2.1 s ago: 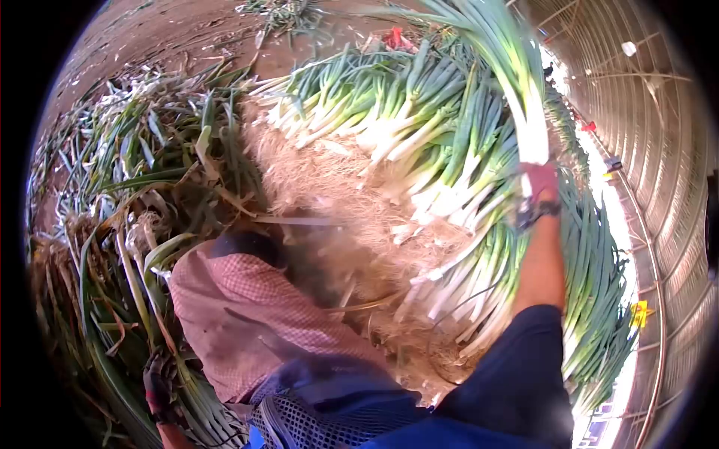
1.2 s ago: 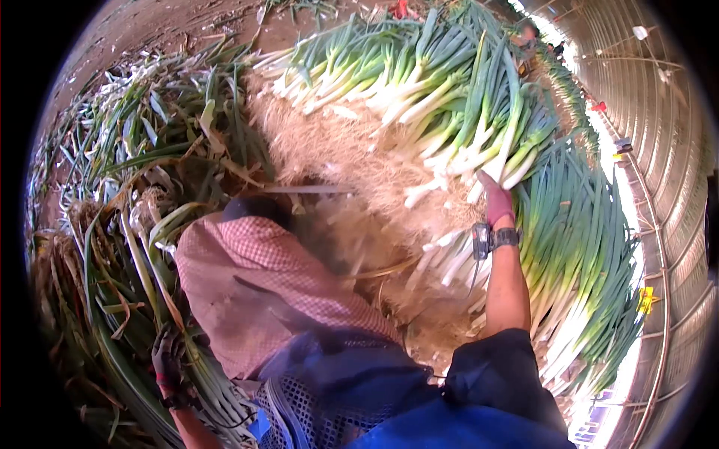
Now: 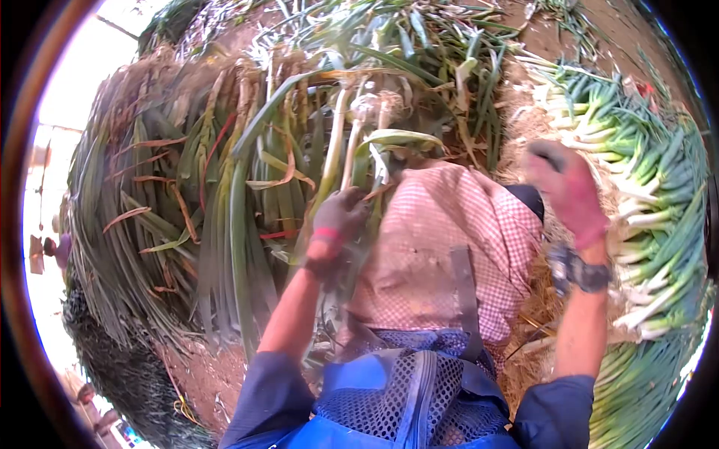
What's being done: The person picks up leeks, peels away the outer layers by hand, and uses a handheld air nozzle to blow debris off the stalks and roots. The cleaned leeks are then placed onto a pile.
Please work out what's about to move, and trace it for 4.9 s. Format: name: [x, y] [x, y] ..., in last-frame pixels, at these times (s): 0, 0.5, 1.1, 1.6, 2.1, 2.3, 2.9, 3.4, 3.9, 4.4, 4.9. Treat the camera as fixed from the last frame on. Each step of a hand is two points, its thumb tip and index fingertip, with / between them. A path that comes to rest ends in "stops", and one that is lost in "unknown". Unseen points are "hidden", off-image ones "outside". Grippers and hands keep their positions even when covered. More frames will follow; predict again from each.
bunch of three leeks: [339, 180] [331, 186] [322, 176] [324, 178] [330, 171] [330, 171] [342, 184] [340, 197] [315, 200] [366, 211] [377, 221]
handful of loose leek leaves: hidden [383, 183] [372, 156] [512, 61] hidden hidden hidden hidden hidden hidden hidden
strip of leek skin and leaf: hidden hidden hidden hidden hidden hidden hidden hidden hidden [318, 168] [273, 184]
left hand: [363, 199]/[358, 189] [336, 206]/[327, 192] [335, 194]/[322, 185] [338, 193]/[325, 181] [347, 185]/[323, 158] [341, 184]/[314, 158] [337, 187]/[320, 186] [331, 216]/[329, 200] [302, 191]/[304, 181] [303, 245]/[299, 221] [262, 222]/[261, 225]
right hand: [531, 159]/[529, 158] [378, 162]/[388, 149] [395, 180]/[407, 175] [542, 31]/[551, 20] [382, 165]/[398, 166] [381, 134]/[389, 144] [338, 167]/[346, 172] [342, 153]/[340, 159] [315, 218]/[310, 191] [359, 162]/[364, 165] [394, 155]/[381, 157]

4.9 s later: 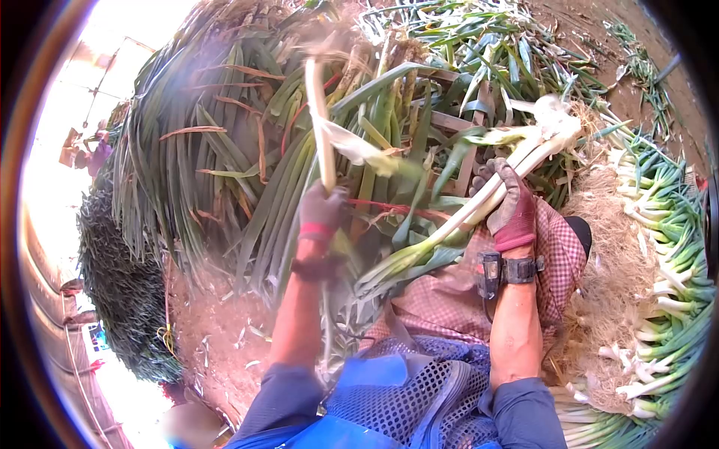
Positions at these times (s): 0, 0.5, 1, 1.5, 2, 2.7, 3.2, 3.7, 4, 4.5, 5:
bunch of three leeks: [461, 219] [411, 214] [417, 207] [407, 241] [365, 263] [384, 257] [428, 247] [448, 247] [472, 258] hidden [685, 332]
strip of leek skin and leaf: [365, 152] [461, 175] [494, 162] [527, 87] [576, 64] hidden hidden hidden hidden hidden hidden
left hand: [341, 183]/[338, 186] [406, 225]/[402, 186] [418, 230]/[394, 181] [402, 274]/[386, 230] [364, 295]/[348, 263] [386, 287]/[371, 253] [425, 266]/[414, 241] [432, 278]/[427, 249] [437, 297]/[441, 241] [358, 207]/[357, 178] [389, 226]/[389, 204]
right hand: [500, 163]/[485, 161] [422, 169]/[408, 177] [481, 143]/[425, 133] [489, 85]/[472, 95] [570, 40]/[572, 41] [520, 103]/[522, 80] [514, 154]/[508, 149] [467, 231]/[458, 221] [542, 213]/[547, 211] unknown

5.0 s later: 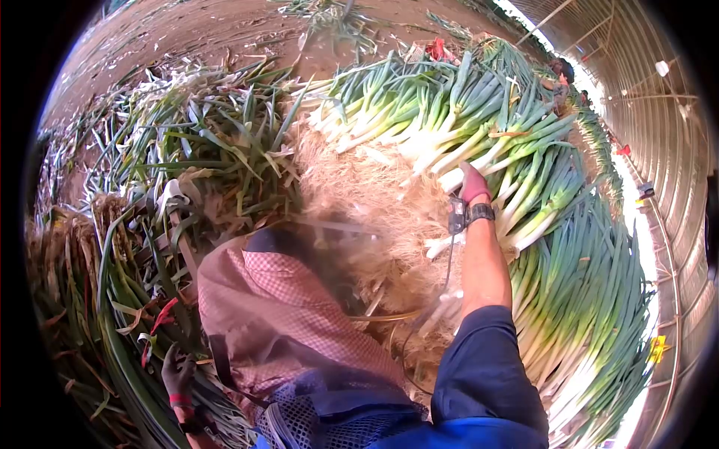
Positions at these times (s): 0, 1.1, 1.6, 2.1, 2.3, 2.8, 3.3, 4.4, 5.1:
bunch of three leeks: [494, 152] [259, 161] [362, 78] [325, 156] [322, 159] [484, 97] [470, 132] [440, 145] hidden
left hand: [187, 356]/[176, 341] [201, 268]/[194, 251] [231, 238]/[227, 221] [273, 157]/[279, 160] [202, 197]/[208, 204] [188, 245]/[191, 245] [186, 253]/[190, 252] [201, 293]/[190, 277] [203, 287]/[190, 274]
right hand: [463, 156]/[456, 160] [304, 197]/[302, 195] [396, 116]/[395, 117] [388, 225]/[384, 214] [390, 212]/[374, 189] [477, 130]/[470, 131] [446, 147]/[445, 155] [332, 294]/[334, 292] [316, 282]/[314, 288]

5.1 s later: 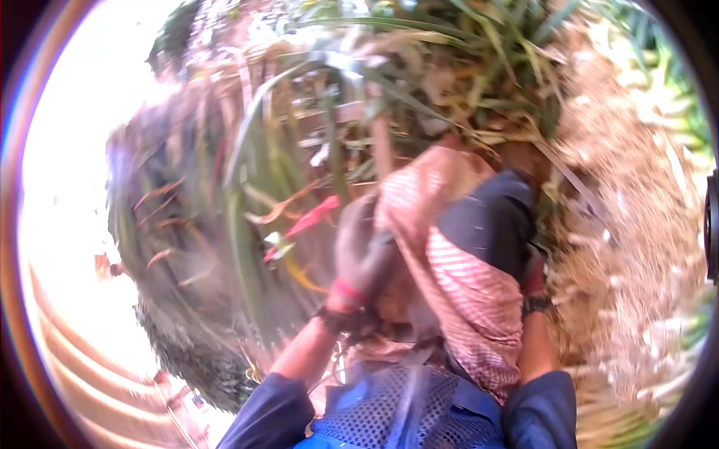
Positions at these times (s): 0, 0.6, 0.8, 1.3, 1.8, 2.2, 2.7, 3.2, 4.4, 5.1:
handheld air nozzle: hidden [388, 229] [297, 274] [299, 223] [301, 207] [311, 202] [303, 207] [320, 237] [304, 114] [315, 130]
single leek: hidden hidden hidden [269, 141] [269, 141] [259, 160] [281, 155] [296, 163] [301, 146] [303, 153]
left hand: [384, 224]/[372, 193] [293, 244]/[315, 201] [269, 248]/[287, 220] [275, 206]/[251, 194] [274, 204]/[261, 189] [287, 208]/[272, 194] [299, 198]/[292, 190] [299, 196]/[294, 192] [331, 178]/[316, 169] [332, 186]/[325, 185]
right hand: [524, 242]/[517, 246] [424, 322]/[428, 291] [332, 334]/[332, 299] [322, 265]/[319, 211] [318, 241]/[313, 184] [324, 244]/[321, 183] [320, 250]/[314, 189] [335, 267]/[328, 216] [321, 135]/[309, 95] [329, 149]/[318, 109]

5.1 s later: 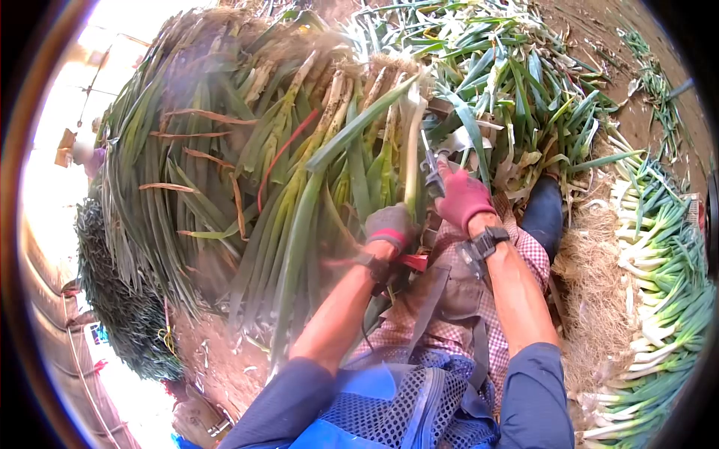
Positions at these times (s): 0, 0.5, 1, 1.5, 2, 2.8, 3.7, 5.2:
handheld air nozzle: [433, 174] [423, 221] [412, 155] [416, 128] [446, 250] [425, 218] [411, 214] [371, 184]
single leek: [411, 185] [456, 216] [459, 198] stops
single leek: [389, 146] [389, 146] [388, 148] [390, 147] [409, 185] [445, 185] stops
left hand: [415, 223]/[402, 217] [426, 253]/[418, 248] [392, 177]/[383, 159] [398, 173]/[383, 163] [414, 214]/[396, 202] [392, 206]/[385, 195] [304, 45]/[311, 38] [355, 171]/[343, 165]
right hand: [439, 198]/[443, 158] [439, 249]/[440, 206] [429, 181]/[423, 142] [424, 152]/[426, 115] [453, 288]/[453, 242] [427, 254]/[434, 206] [414, 249]/[422, 203] [380, 214]/[384, 171]

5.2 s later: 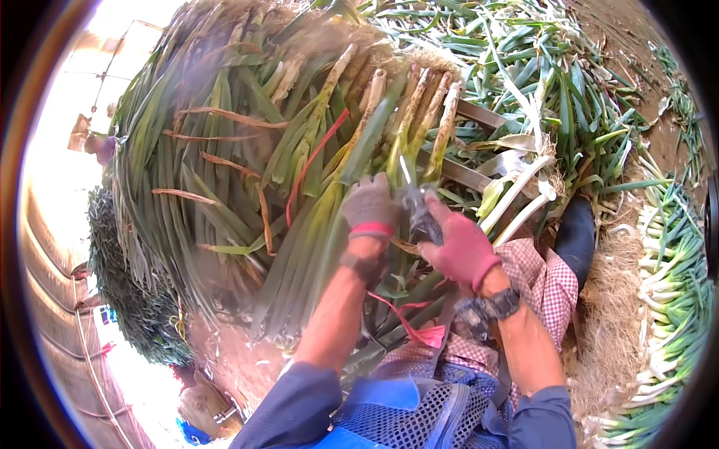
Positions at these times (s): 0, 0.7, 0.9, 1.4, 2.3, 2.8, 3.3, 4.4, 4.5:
handheld air nozzle: [418, 210] [435, 141] [436, 195] [454, 261] [429, 207] [451, 128] [447, 245] [490, 258] [478, 256]
single leek: [397, 157] [401, 158] [410, 166] [477, 234] [492, 223] stops
single leek: [413, 148] [413, 148] [413, 148] [413, 148] [409, 161] [415, 158] [413, 178] [515, 215] [515, 215]
left hand: [398, 188]/[383, 180] [404, 186]/[385, 181] [415, 194]/[391, 191] [454, 289]/[430, 282] [402, 188]/[392, 174] [411, 186]/[394, 169] [415, 192]/[392, 193] [460, 224]/[446, 212] [438, 208]/[425, 198]
right hand: [426, 245]/[432, 195] [444, 168]/[446, 130] [445, 229]/[445, 184] [465, 302]/[472, 248] [433, 237]/[442, 190] [450, 151]/[462, 116] [453, 279]/[459, 228] [489, 290]/[505, 240] [478, 292]/[493, 243]

